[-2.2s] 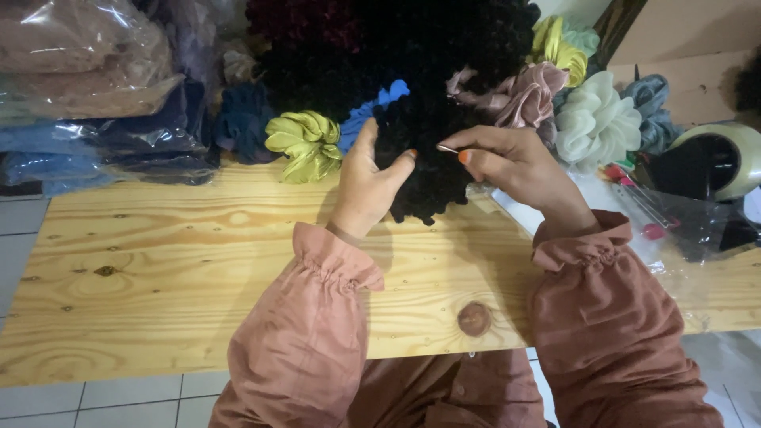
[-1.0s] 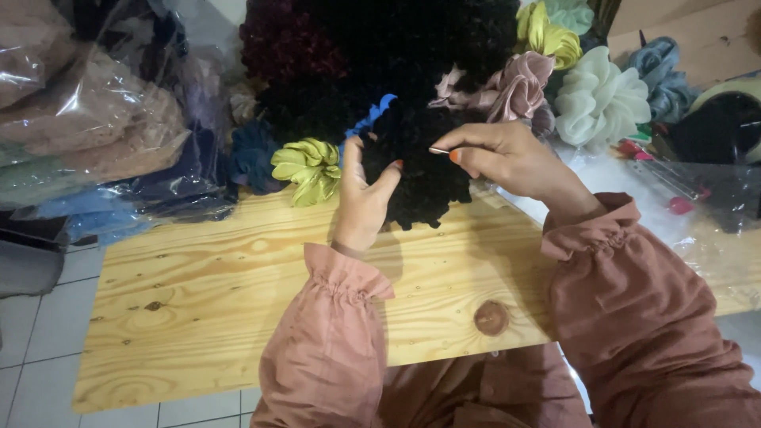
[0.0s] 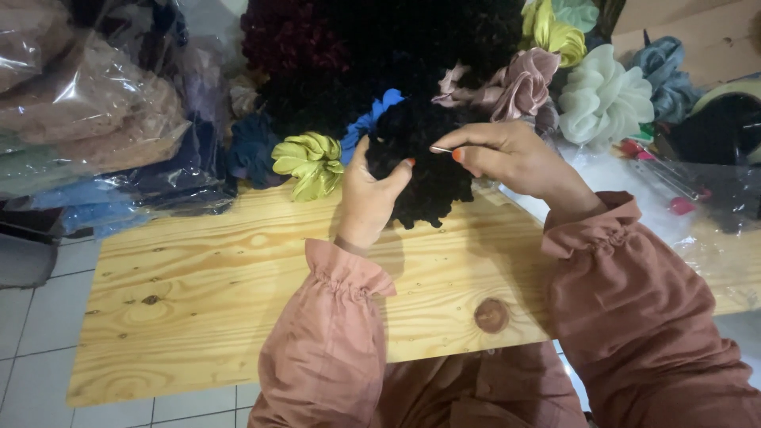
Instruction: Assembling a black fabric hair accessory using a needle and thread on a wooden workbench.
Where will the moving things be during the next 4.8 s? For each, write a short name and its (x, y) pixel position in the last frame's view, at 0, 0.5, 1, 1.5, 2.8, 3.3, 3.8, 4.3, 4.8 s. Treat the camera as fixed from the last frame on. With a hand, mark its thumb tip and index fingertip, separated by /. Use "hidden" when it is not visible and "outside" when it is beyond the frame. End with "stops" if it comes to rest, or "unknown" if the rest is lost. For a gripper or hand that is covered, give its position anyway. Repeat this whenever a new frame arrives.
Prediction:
metal sewing needle: (442, 150) (437, 168) (440, 151) (437, 151) (432, 157) (430, 156) (444, 145) (430, 176) (430, 163)
left hand: (413, 157)/(397, 138) (410, 155)/(395, 143) (406, 156)/(393, 136) (400, 152)/(386, 118) (422, 161)/(402, 168) (413, 157)/(395, 165) (397, 153)/(381, 140) (404, 150)/(393, 169) (411, 161)/(391, 161)
right hand: (461, 152)/(437, 144) (457, 174)/(427, 154) (457, 155)/(427, 147) (451, 152)/(425, 142) (448, 160)/(422, 151) (446, 157)/(423, 148) (460, 151)/(434, 136) (444, 178)/(422, 165) (448, 165)/(422, 158)

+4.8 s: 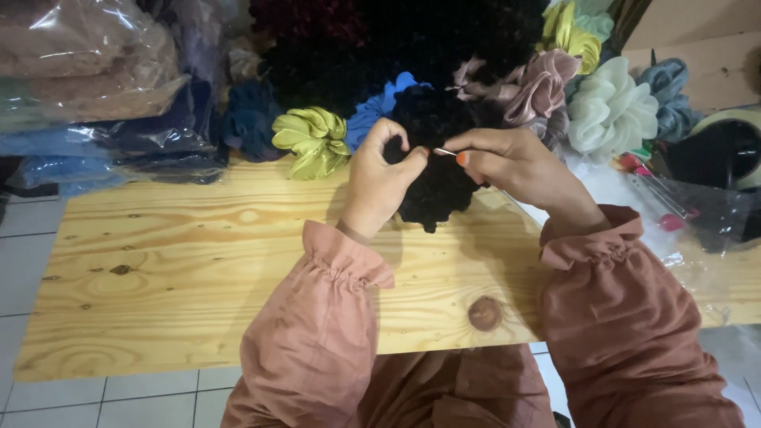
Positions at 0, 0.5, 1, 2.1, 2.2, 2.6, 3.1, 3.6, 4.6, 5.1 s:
metal sewing needle: (447, 152) (453, 149) (461, 143) (448, 165) (445, 170) (459, 146) (459, 139) (466, 132) (460, 145) (461, 136)
left hand: (425, 148)/(403, 146) (412, 143)/(398, 139) (409, 143)/(395, 133) (415, 137)/(406, 132) (422, 133)/(405, 136) (422, 148)/(404, 136) (418, 150)/(403, 135) (408, 146)/(389, 125) (432, 153)/(400, 107) (428, 152)/(398, 106)
right hand: (465, 156)/(439, 147) (466, 150)/(442, 140) (477, 149)/(452, 135) (463, 166)/(438, 142) (462, 172)/(436, 145) (479, 149)/(451, 138) (475, 142)/(451, 130) (482, 138)/(461, 127) (476, 148)/(450, 133) (478, 140)/(455, 129)

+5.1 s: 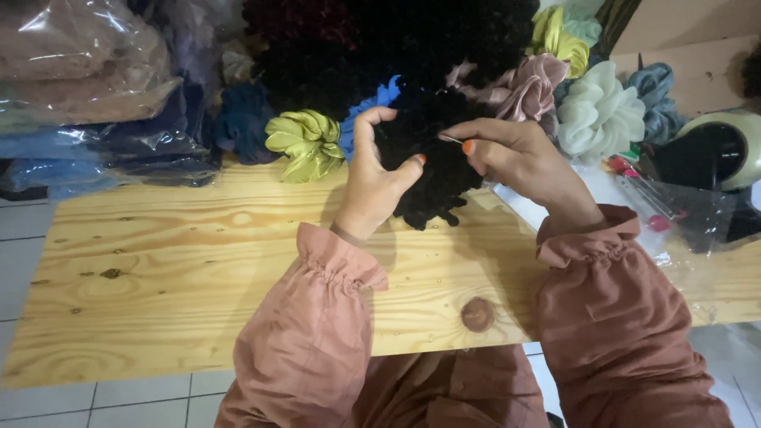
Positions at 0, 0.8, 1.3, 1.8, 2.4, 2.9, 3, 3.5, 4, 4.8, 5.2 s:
metal sewing needle: (452, 139) (458, 148) (452, 143) (441, 168) (456, 147) (449, 144) (450, 143) (453, 141) (450, 146) stops
left hand: (420, 155)/(390, 110) (420, 153)/(385, 113) (410, 161)/(389, 119) (409, 144)/(389, 121) (417, 158)/(389, 108) (417, 158)/(398, 108) (416, 161)/(406, 114) (420, 145)/(414, 157) (408, 157)/(384, 120) (421, 156)/(402, 126) (417, 157)/(401, 126)
right hand: (469, 143)/(446, 132) (474, 155)/(444, 137) (466, 147)/(442, 134) (455, 170)/(432, 155) (471, 150)/(447, 138) (467, 149)/(442, 140) (468, 147)/(444, 137) (470, 146)/(442, 136) (468, 150)/(445, 138) (467, 148)/(444, 138) (469, 154)/(444, 136)

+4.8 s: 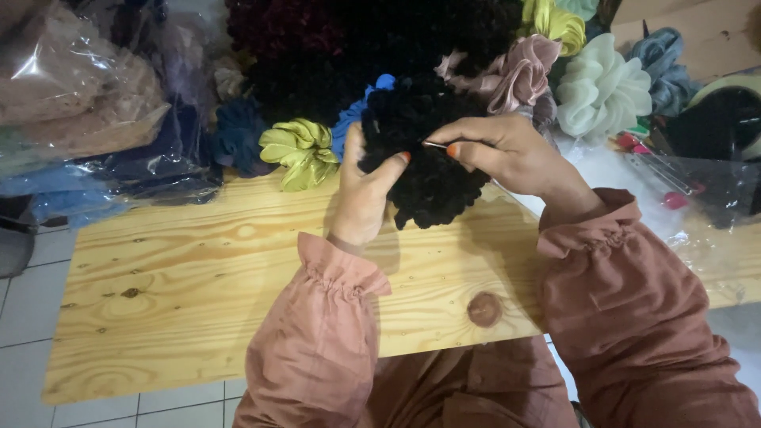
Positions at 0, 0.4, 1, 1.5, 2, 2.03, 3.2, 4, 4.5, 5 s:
left hand: (409, 155)/(387, 127) (406, 156)/(387, 127) (401, 151)/(393, 128) (403, 154)/(390, 130) (412, 146)/(396, 129) (411, 149)/(396, 132) (405, 162)/(394, 131) (399, 153)/(388, 139) (390, 157)/(386, 141) (394, 164)/(389, 140)
right hand: (453, 143)/(429, 136) (455, 149)/(429, 133) (457, 146)/(431, 137) (471, 144)/(442, 137) (451, 159)/(423, 144) (451, 158)/(423, 145) (457, 145)/(431, 126) (461, 146)/(427, 130) (452, 143)/(427, 132) (454, 143)/(428, 130)

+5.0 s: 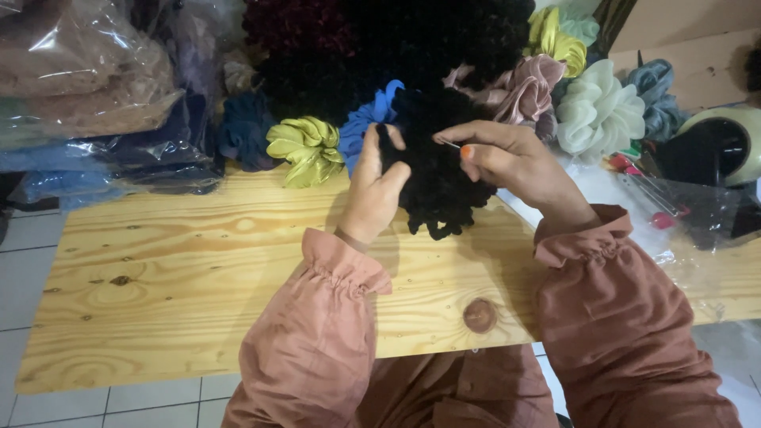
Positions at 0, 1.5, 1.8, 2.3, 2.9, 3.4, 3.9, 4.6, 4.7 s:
left hand: (402, 167)/(399, 143) (415, 162)/(407, 149) (412, 163)/(404, 146) (408, 159)/(393, 125) (417, 165)/(399, 131) (423, 174)/(416, 135) (418, 162)/(407, 146) (412, 165)/(409, 152) (414, 165)/(410, 152)

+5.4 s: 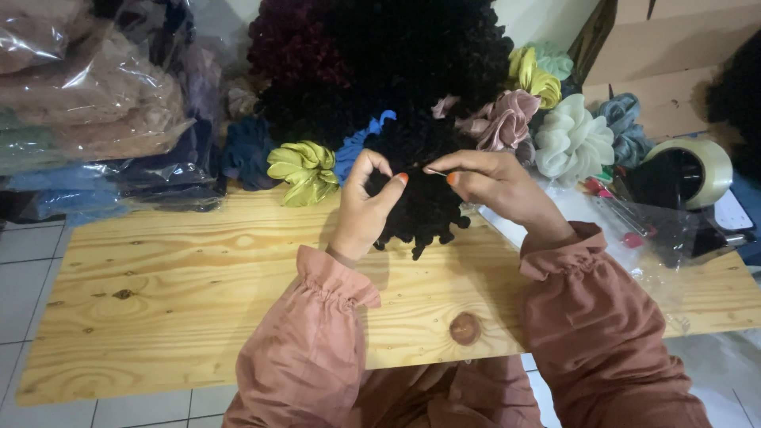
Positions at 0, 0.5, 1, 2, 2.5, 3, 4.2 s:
black ruffled fabric scrunchie: (419, 190) (418, 190) (421, 188) (418, 187) (419, 185) (421, 185) (419, 172)
metal sewing needle: (438, 172) (436, 180) (434, 195) (437, 173) (434, 175) (443, 169) (449, 172)
left hand: (402, 173)/(388, 172) (404, 177)/(391, 160) (404, 172)/(389, 149) (399, 176)/(386, 155) (397, 174)/(385, 153) (406, 181)/(397, 157) (410, 191)/(414, 190)
right hand: (452, 176)/(431, 166) (453, 184)/(432, 166) (449, 199)/(423, 183) (451, 176)/(426, 165) (448, 180)/(429, 167) (456, 173)/(434, 160) (465, 179)/(437, 164)

